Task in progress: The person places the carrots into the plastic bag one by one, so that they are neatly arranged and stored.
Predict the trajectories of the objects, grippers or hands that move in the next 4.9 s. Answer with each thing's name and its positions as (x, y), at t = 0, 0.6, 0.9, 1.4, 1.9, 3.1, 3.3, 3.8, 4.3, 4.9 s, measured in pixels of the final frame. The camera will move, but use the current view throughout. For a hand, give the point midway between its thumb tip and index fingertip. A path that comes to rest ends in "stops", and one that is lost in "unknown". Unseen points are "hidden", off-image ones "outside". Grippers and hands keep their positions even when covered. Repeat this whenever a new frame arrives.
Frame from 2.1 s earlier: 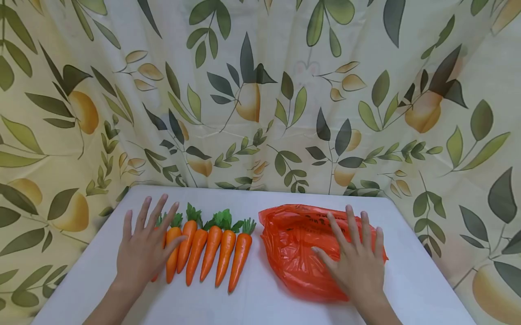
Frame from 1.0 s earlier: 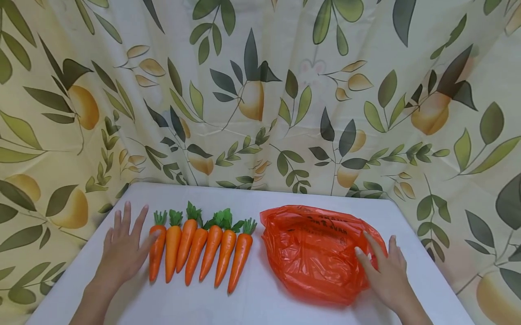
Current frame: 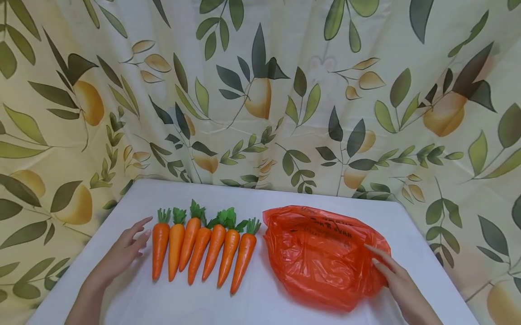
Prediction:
orange toy carrot with spiky stems: (160, 246) (160, 246) (160, 246) (160, 247) (158, 248) (176, 233) (189, 230) (228, 227) (253, 232) (274, 243)
left hand: (162, 226) (171, 235) (175, 232) (177, 235) (177, 237) (194, 220) (205, 216) (244, 215) (270, 218) (293, 231)

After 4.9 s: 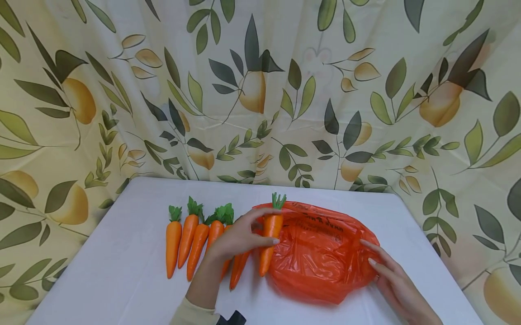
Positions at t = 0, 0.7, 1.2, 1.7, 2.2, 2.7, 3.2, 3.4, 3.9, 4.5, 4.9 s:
orange toy carrot with spiky stems: (271, 238) (296, 255) (313, 258) (326, 255) (332, 259) stops
left hand: (290, 226) (317, 246) (334, 251) (345, 247) (350, 251) (353, 252) (350, 253) (350, 253) (351, 252) (346, 248) (336, 240)

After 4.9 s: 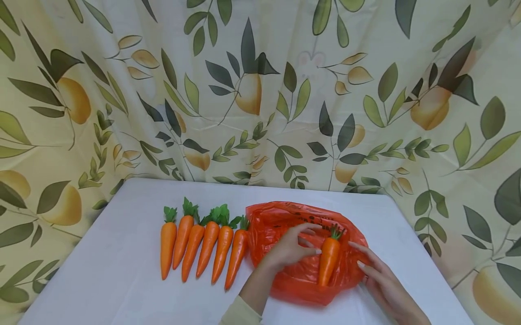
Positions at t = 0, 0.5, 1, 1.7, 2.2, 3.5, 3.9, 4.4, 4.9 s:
left hand: (330, 240) (311, 231) (285, 225) (217, 219) (181, 222) (185, 231) stops

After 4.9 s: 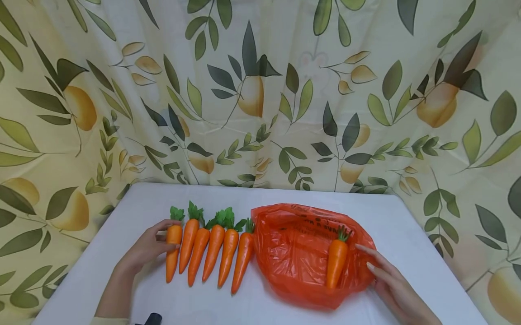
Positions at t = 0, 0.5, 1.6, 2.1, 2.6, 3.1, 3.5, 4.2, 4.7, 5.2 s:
light orange leafy toy carrot: (173, 248) (173, 246) (190, 233) (203, 232) (216, 230) (229, 228) (239, 229) (258, 231) (274, 236) (289, 244)
left hand: (190, 236) (190, 232) (207, 215) (219, 212) (232, 211) (244, 209) (255, 210) (274, 212) (290, 218) (306, 226)

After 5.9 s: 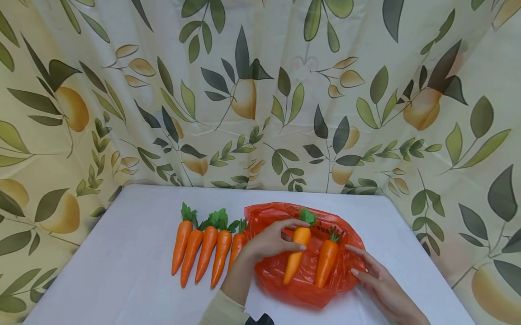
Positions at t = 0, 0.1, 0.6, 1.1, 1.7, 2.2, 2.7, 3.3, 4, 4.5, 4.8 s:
light orange leafy toy carrot: (298, 250) (301, 251) (309, 252) (313, 253) stops
left hand: (316, 237) (319, 238) (328, 241) (329, 242) (327, 244) (328, 244) (327, 246) (323, 244) (311, 238) (297, 234) (289, 229)

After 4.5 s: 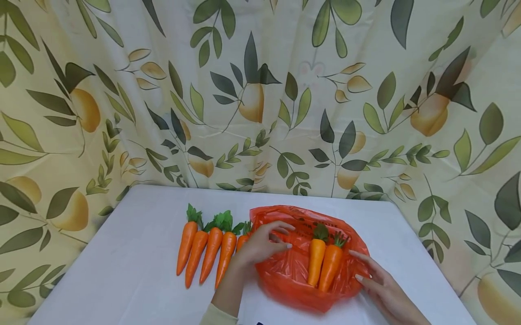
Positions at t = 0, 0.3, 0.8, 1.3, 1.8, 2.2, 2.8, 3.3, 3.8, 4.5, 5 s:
left hand: (302, 237) (295, 232) (279, 230) (249, 228) (218, 224) (202, 222) (194, 227) (199, 230) (203, 233) stops

